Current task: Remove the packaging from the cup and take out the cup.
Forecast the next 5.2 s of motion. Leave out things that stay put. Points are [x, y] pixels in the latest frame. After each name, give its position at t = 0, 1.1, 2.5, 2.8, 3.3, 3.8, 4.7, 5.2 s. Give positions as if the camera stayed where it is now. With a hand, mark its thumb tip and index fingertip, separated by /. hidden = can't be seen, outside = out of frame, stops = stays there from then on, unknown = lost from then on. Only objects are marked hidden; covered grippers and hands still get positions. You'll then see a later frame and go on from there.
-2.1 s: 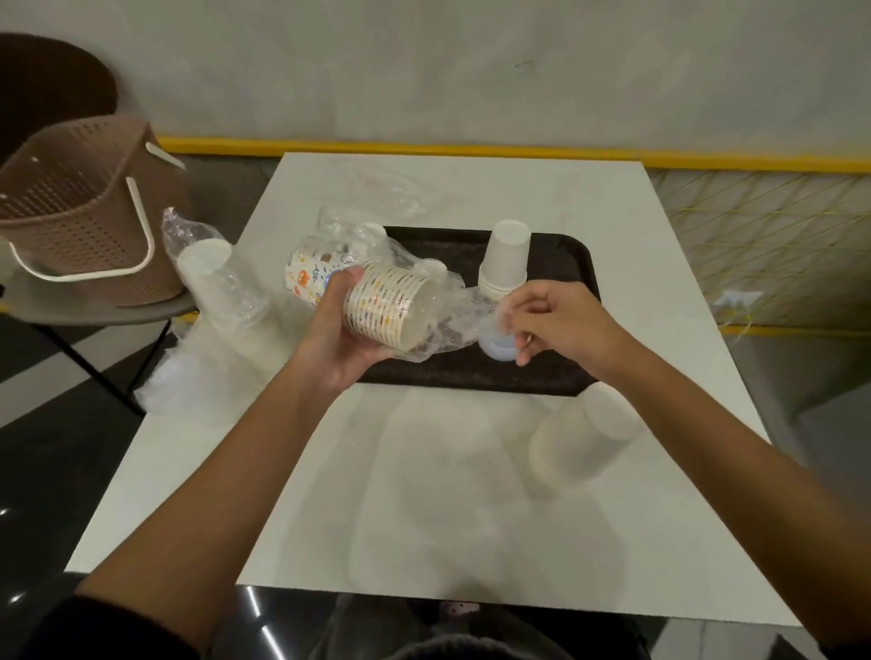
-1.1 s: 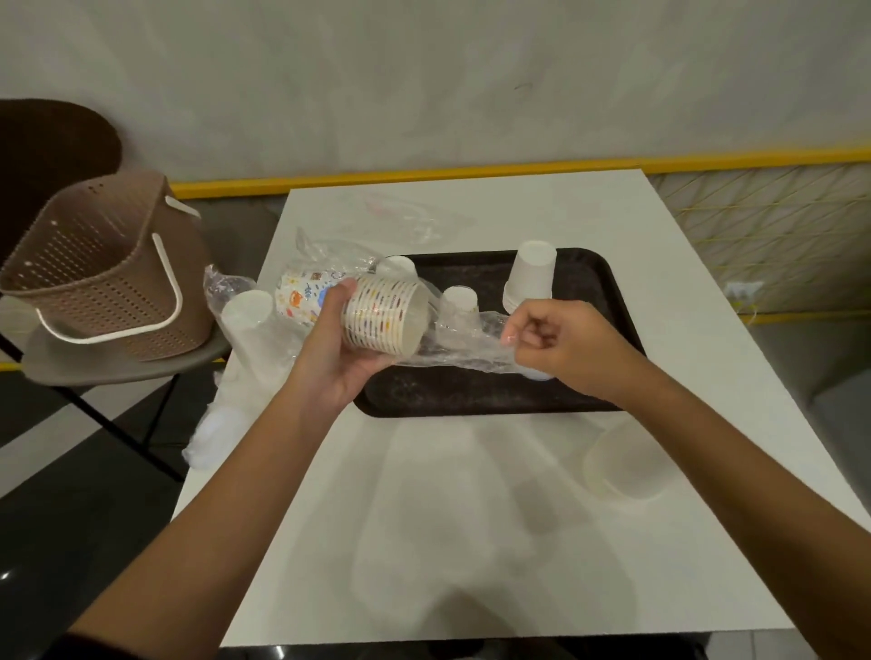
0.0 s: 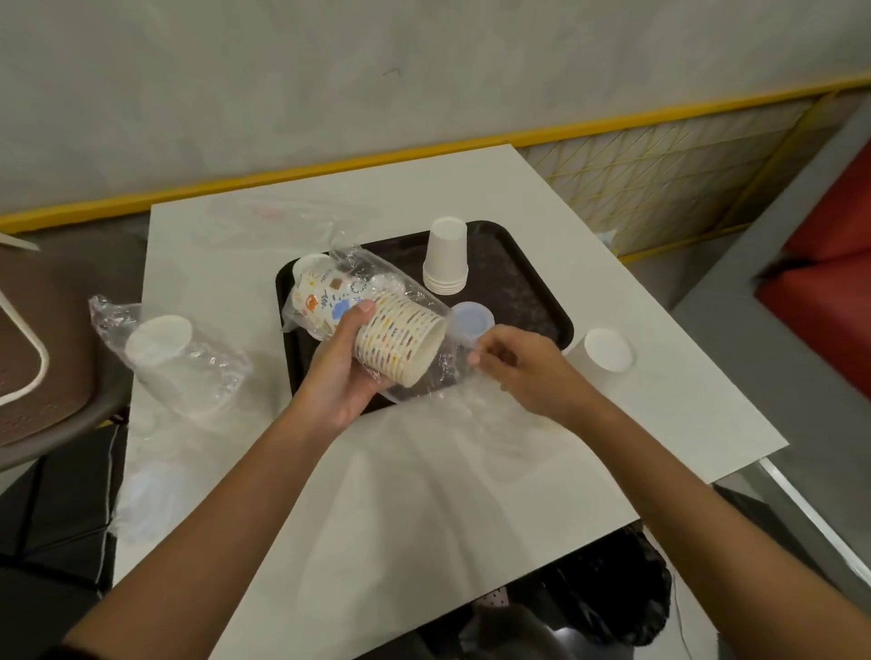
stack of patterned paper cups: [374, 324] [500, 410] [525, 411] stops
clear plastic sleeve: [408, 340] [512, 408] [564, 341] [584, 290] [573, 191] [404, 141] [317, 195] [310, 204]
left hand: [376, 304]/[390, 299] [529, 381]/[505, 336] [563, 397]/[547, 345] [565, 376]/[553, 330] [524, 252]/[526, 245] [320, 148]/[291, 96] [206, 183]/[213, 167] [176, 181]/[183, 169]
right hand: [470, 354]/[469, 362] [502, 342]/[520, 344] [537, 280]/[571, 269] [546, 204]/[574, 200] outside [503, 58]/[494, 51] [400, 196]/[408, 208] [394, 169]/[405, 180]

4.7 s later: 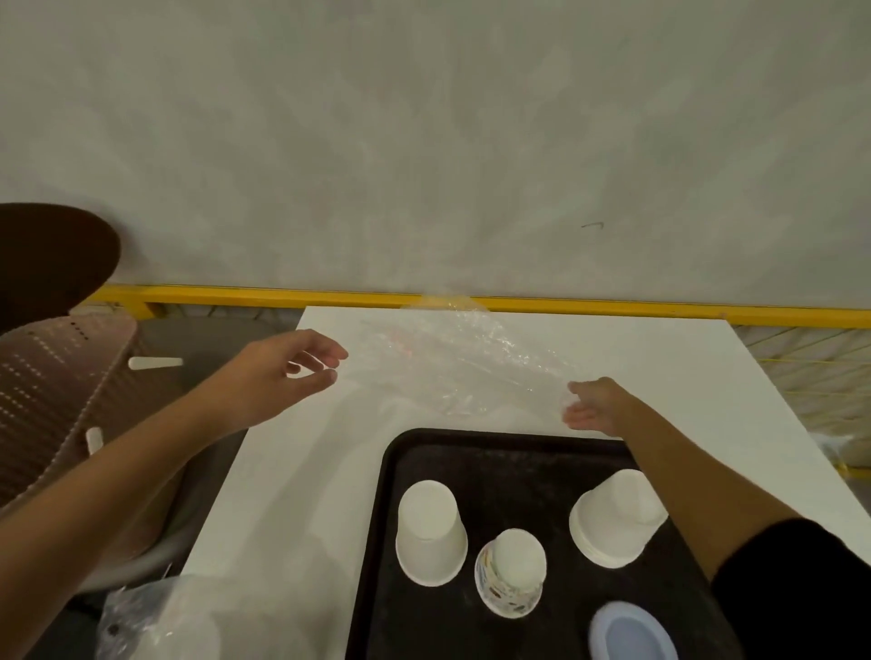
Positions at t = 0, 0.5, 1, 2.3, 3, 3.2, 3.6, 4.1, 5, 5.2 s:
stack of white paper cups: [191, 637] [191, 637] [191, 637] [298, 654] outside outside outside outside [367, 649] [371, 649]
clear plastic sleeve with orange sticker: [170, 619] [170, 619] [170, 619] [297, 657] outside outside outside outside outside outside
left hand: [335, 372]/[347, 362] [286, 413]/[295, 410] outside/[215, 542] [219, 602]/[257, 562] outside outside/[443, 636] [335, 626]/[362, 624] [327, 617]/[365, 619] [339, 606]/[377, 603] [336, 605]/[373, 599]
right hand: [565, 389]/[571, 399] [574, 385]/[583, 390] [415, 540]/[407, 509] outside outside outside outside outside outside outside

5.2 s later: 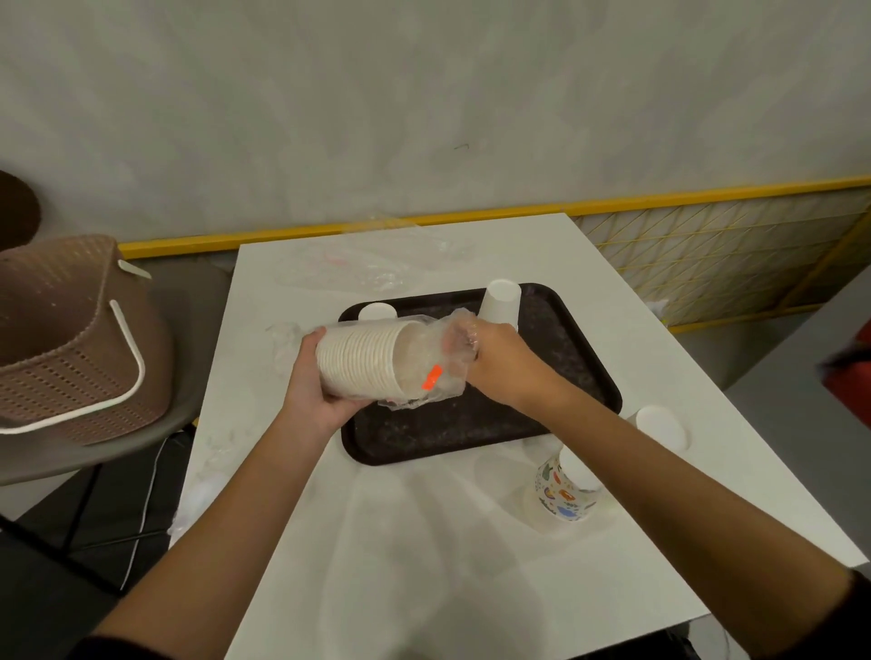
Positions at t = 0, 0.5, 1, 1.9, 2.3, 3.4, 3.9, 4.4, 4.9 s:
stack of white paper cups: [361, 359] [346, 379] [429, 403] [486, 477] [486, 473] [476, 478] stops
clear plastic sleeve with orange sticker: [388, 358] [386, 389] [430, 409] [481, 433] [473, 412] [438, 262] [366, 221] [367, 251] [370, 259]
left hand: [337, 322]/[356, 332] [328, 335]/[338, 350] [461, 389]/[391, 351] [530, 482]/[488, 391] [520, 473]/[489, 404] [418, 292]/[426, 282] [294, 229]/[297, 213] [303, 233]/[299, 211] [306, 266]/[304, 244]
right hand: [448, 353]/[435, 332] [515, 325]/[497, 326] [421, 366]/[451, 304] [464, 359]/[472, 384] [437, 319]/[450, 345] [520, 110]/[517, 88] [460, 176]/[452, 165] [425, 231]/[425, 235] [420, 251]/[427, 254]

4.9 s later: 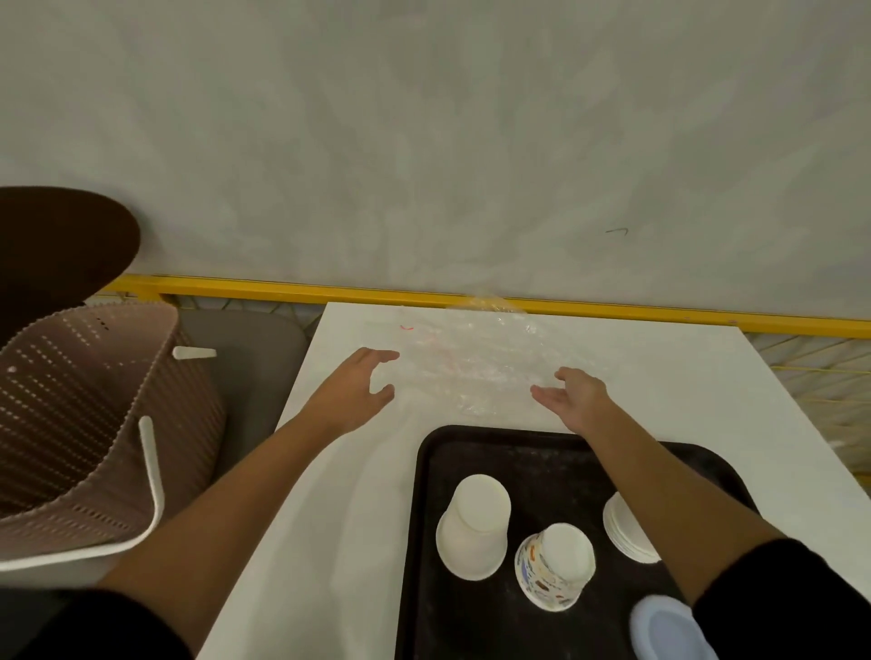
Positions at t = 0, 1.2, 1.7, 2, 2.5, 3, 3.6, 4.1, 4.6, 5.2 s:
left hand: [393, 381]/[397, 347] outside outside outside outside/[180, 624] outside/[244, 652] outside/[25, 611] outside/[20, 621] outside/[94, 617] outside/[177, 633]
right hand: [547, 381]/[552, 379] [301, 652]/[320, 597] outside outside outside outside outside outside outside/[286, 606] outside

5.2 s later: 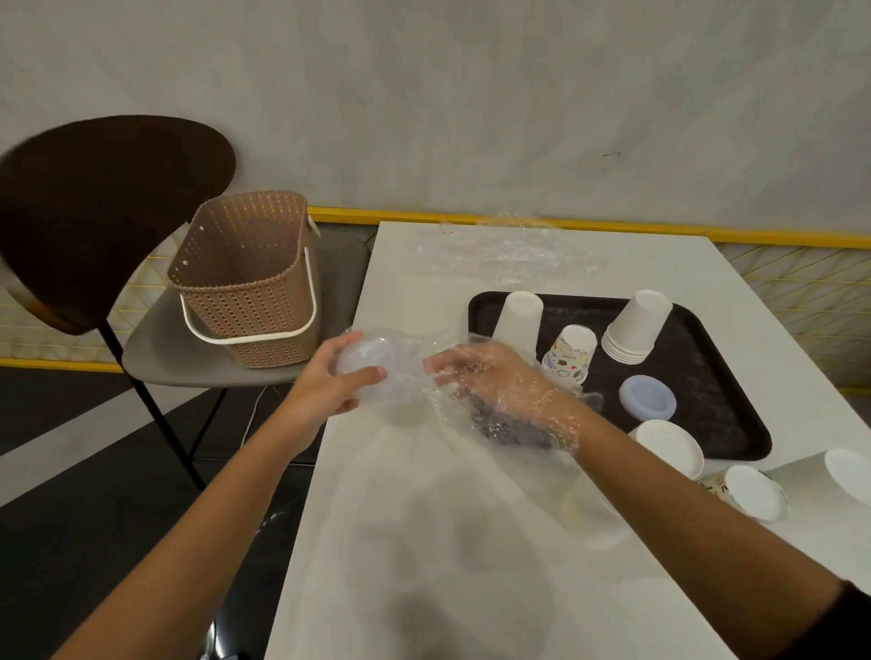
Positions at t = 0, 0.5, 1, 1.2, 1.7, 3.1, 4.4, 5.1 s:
stack of translucent plastic lids: [370, 365] [387, 369] [387, 360] [399, 369] [407, 377] [450, 425] [438, 461] [438, 461]
clear plastic bag: [470, 392] [496, 404] [495, 397] [502, 404] [503, 421] [265, 356] [395, 282] [529, 194]
left hand: [383, 369]/[366, 334] [400, 373]/[384, 337] [383, 391]/[372, 321] [398, 354]/[372, 320] [374, 330]/[389, 339] [170, 390]/[174, 398] [280, 302]/[298, 296] [440, 192]/[435, 177]
right hand: [437, 364]/[427, 371] [427, 380]/[428, 332] [417, 378]/[422, 341] [417, 378]/[426, 333] [413, 406]/[424, 314] [449, 474]/[466, 417] [462, 316]/[442, 233] [666, 188]/[649, 180]

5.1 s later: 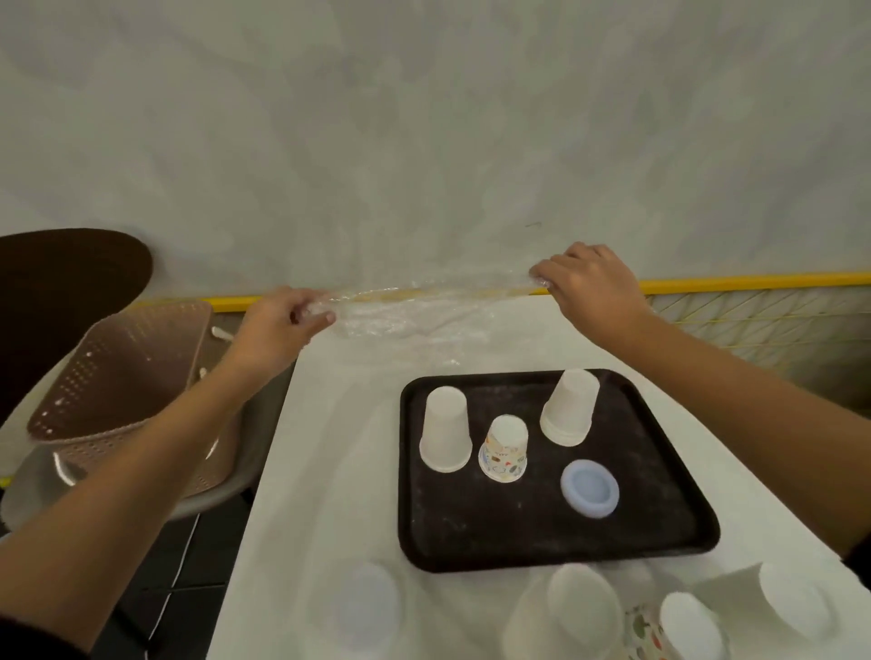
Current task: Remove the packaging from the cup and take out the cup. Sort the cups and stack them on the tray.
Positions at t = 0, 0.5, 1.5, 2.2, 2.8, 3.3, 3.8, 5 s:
clear plastic bag: [429, 299] [498, 275] [467, 327] stops
short stack of white paper cups: [773, 603] [773, 603] [773, 603] [773, 603] [773, 603] [763, 600] [763, 589] [860, 516]
left hand: [331, 309]/[328, 292] [433, 257]/[425, 241] [453, 306]/[453, 295] [539, 420]/[559, 419] [678, 489]/[703, 482] [782, 624]/[773, 529] [787, 621]/[789, 556] outside
right hand: [562, 285]/[544, 278] [590, 281]/[569, 259] [554, 337]/[551, 297] [706, 430]/[705, 413] outside/[837, 602] [725, 644]/[748, 552] [734, 632]/[736, 544] [819, 542]/[817, 450]

